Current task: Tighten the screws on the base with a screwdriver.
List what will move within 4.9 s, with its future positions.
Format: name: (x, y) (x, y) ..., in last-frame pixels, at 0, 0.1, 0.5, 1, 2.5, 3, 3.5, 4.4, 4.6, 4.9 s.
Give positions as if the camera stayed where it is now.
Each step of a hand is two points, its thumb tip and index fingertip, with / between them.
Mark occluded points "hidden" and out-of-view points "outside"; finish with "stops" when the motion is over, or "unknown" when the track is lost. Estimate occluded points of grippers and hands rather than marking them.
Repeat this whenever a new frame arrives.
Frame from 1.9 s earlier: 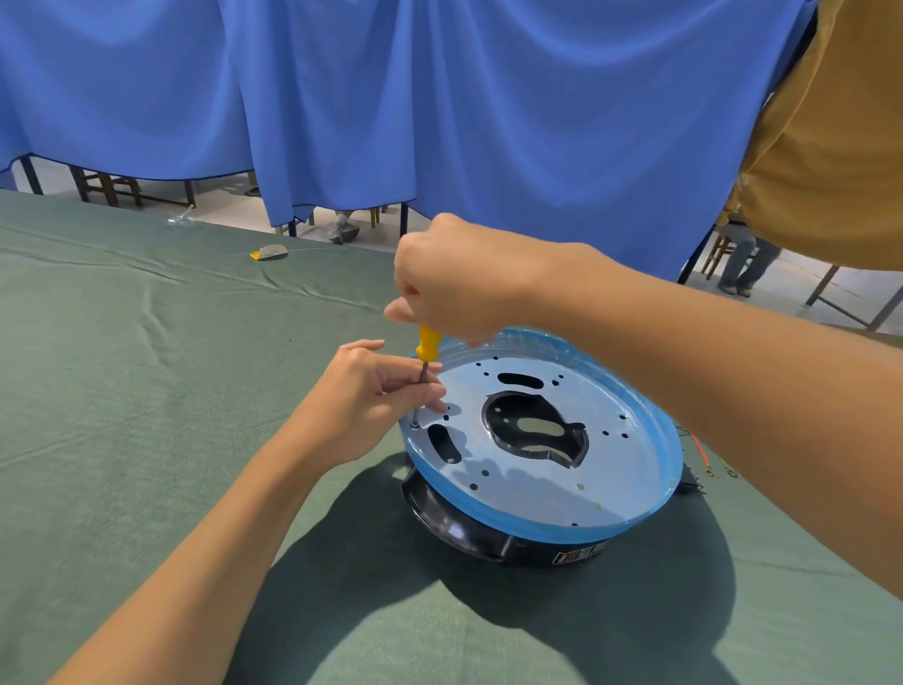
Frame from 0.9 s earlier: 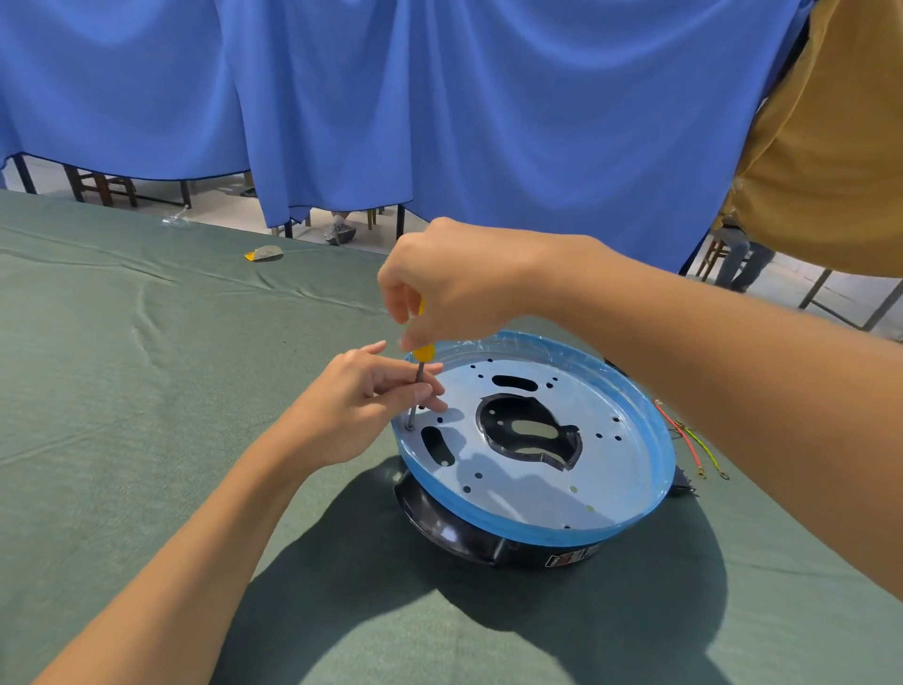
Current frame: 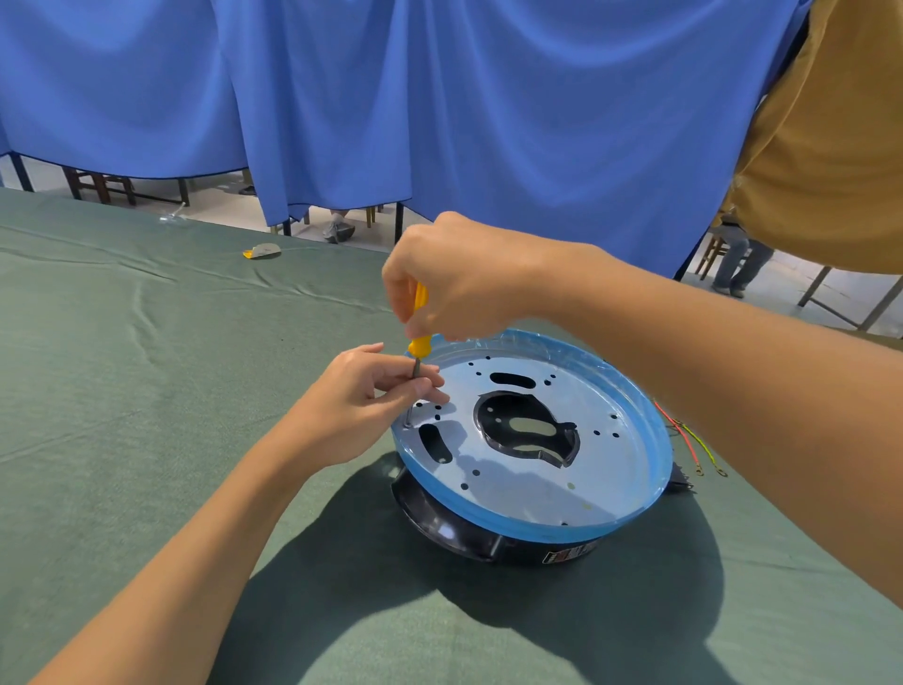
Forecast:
yellow-handled screwdriver: (419, 347) (421, 349) (421, 352) (415, 349) (418, 350) (420, 349) (418, 353) (406, 371) (410, 365) (408, 359)
left hand: (427, 379)/(440, 383) (429, 383)/(433, 383) (432, 386)/(434, 387) (429, 384)/(443, 385) (427, 387)/(440, 395) (425, 384)/(441, 391) (433, 386)/(444, 388) (433, 389)/(437, 388) (431, 388)/(436, 403) (425, 384)/(433, 405)
right hand: (411, 315)/(413, 317) (393, 310)/(427, 311) (388, 318)/(431, 308) (377, 324)/(414, 318) (385, 324)/(418, 322) (406, 314)/(408, 320) (404, 317)/(414, 307) (390, 318)/(397, 294) (400, 314)/(410, 292) (396, 321)/(407, 308)

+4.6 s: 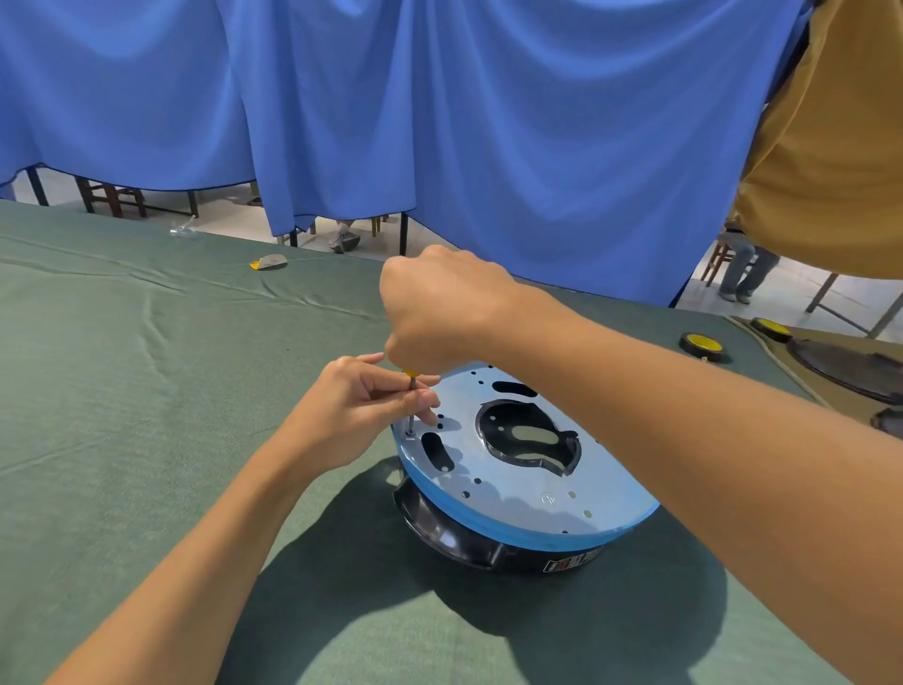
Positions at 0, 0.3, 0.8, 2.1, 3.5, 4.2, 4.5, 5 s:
left hand: (433, 397)/(439, 412) (428, 393)/(436, 414) (431, 395)/(430, 402) (426, 397)/(428, 396) (432, 394)/(428, 405) (429, 395)/(424, 399) (435, 398)/(430, 395) (430, 394)/(433, 399)
right hand: (402, 324)/(412, 303) (399, 331)/(409, 319) (412, 302)/(413, 307) (393, 339)/(410, 341) (372, 336)/(409, 329) (379, 333)/(413, 321) (382, 327)/(420, 316) (376, 344)/(406, 327)

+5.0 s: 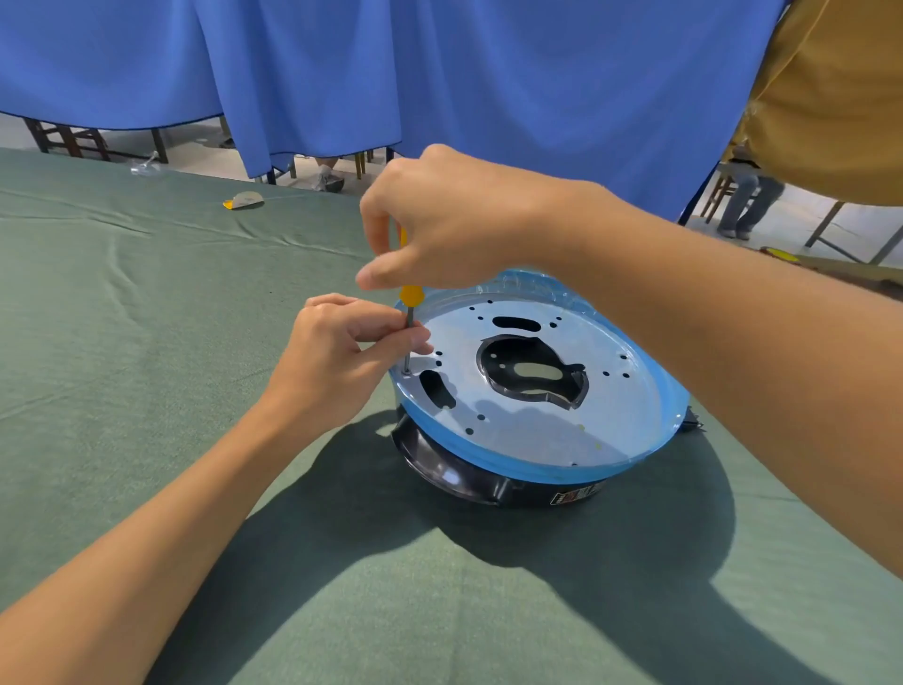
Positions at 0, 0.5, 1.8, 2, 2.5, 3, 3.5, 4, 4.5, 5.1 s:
right hand: (361, 273)/(394, 254) (390, 269)/(384, 261) (366, 263)/(405, 249) (352, 275)/(392, 263) (388, 273)/(385, 266) (376, 257)/(401, 238) (381, 248)/(422, 230) (396, 251)/(438, 244) (375, 277)/(410, 274) (361, 242)/(406, 226)

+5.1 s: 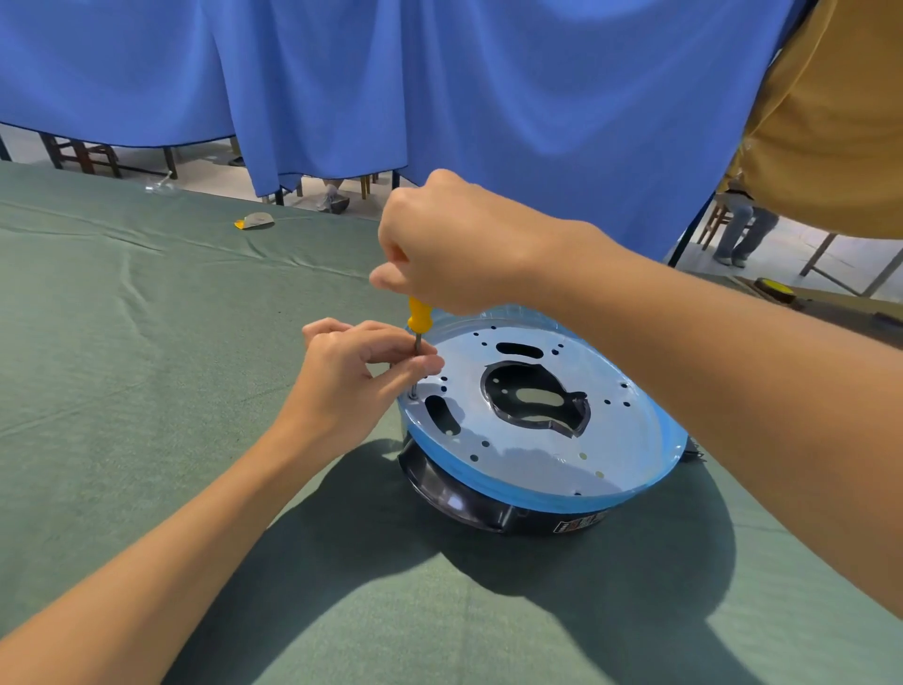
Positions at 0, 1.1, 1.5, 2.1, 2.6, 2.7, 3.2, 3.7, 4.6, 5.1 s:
left hand: (438, 354)/(437, 363) (436, 361)/(439, 358) (433, 364)/(433, 358) (447, 360)/(440, 358) (434, 352)/(442, 359) (445, 363)/(439, 367) (427, 353)/(419, 371) (432, 357)/(437, 364) (424, 349)/(434, 366) (421, 347)/(442, 362)
right hand: (376, 271)/(421, 259) (377, 297)/(425, 288) (396, 297)/(442, 310) (423, 282)/(459, 309) (414, 278)/(452, 271) (416, 276)/(454, 271) (369, 267)/(420, 267) (380, 283)/(435, 278) (375, 301)/(427, 270) (400, 277)/(431, 275)

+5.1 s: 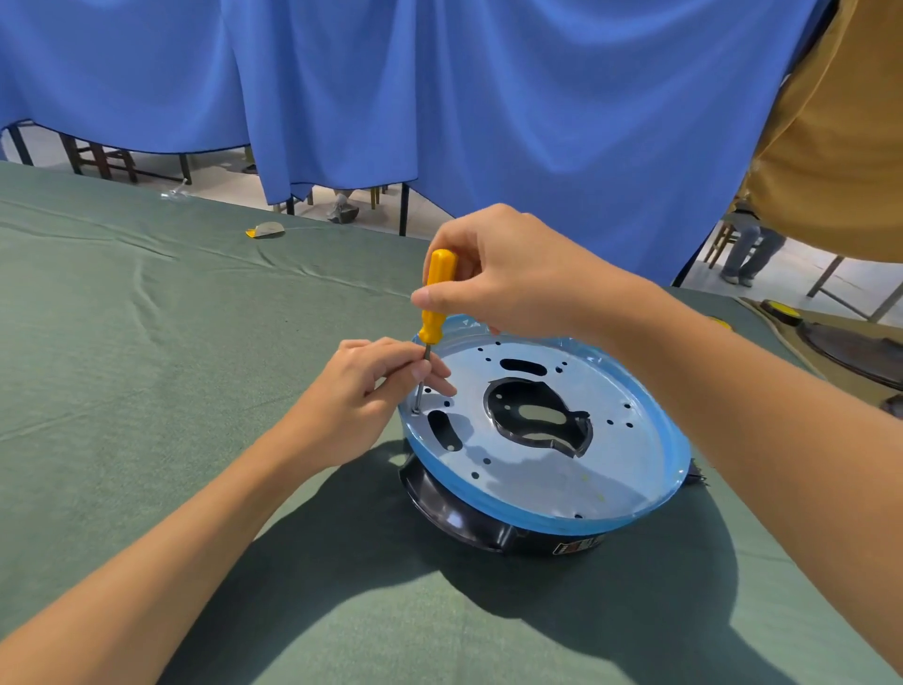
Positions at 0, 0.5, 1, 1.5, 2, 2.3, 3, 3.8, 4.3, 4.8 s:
yellow-handled screwdriver: (432, 325) (555, 284) (538, 416) (546, 418) (549, 422) (552, 430) (483, 303) (465, 316) (461, 316) (453, 319)
left hand: (426, 362)/(446, 377) (409, 353)/(401, 405) (419, 356)/(424, 409) (409, 353)/(412, 403) (423, 365)/(399, 399) (425, 379)/(387, 379) (426, 381)/(376, 373) (417, 359)/(421, 344) (420, 361)/(430, 348) (421, 361)/(428, 347)
right hand: (407, 293)/(438, 292) (517, 221)/(521, 235) (452, 403)/(471, 392) (463, 407)/(488, 394) (461, 407)/(483, 401) (458, 406)/(483, 410) (458, 271)/(469, 255) (462, 261)/(481, 261) (453, 262)/(474, 259) (440, 269)/(464, 255)

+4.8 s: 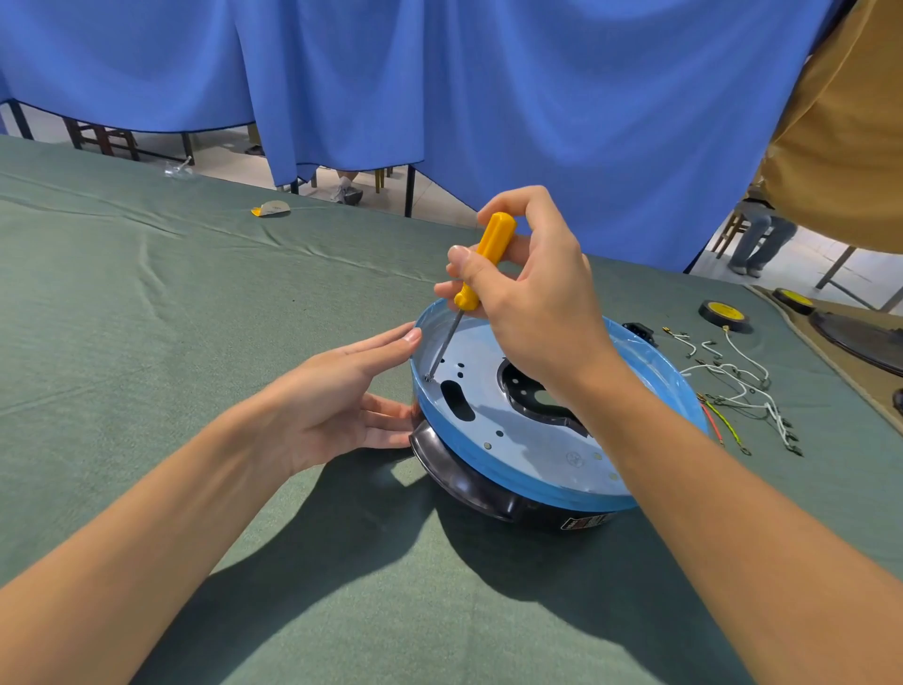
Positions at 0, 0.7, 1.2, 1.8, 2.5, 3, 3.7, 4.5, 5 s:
yellow-handled screwdriver: (467, 297) (456, 297) (447, 296) (460, 303) (457, 305) (461, 304) (456, 294) (451, 294) (449, 298)
right hand: (454, 244)/(479, 230) (442, 258)/(475, 254) (413, 264)/(445, 254) (407, 274)/(449, 261) (426, 283)/(447, 257) (413, 278)/(445, 246) (423, 250)/(435, 217) (409, 253)/(434, 216) (400, 240)/(420, 202)

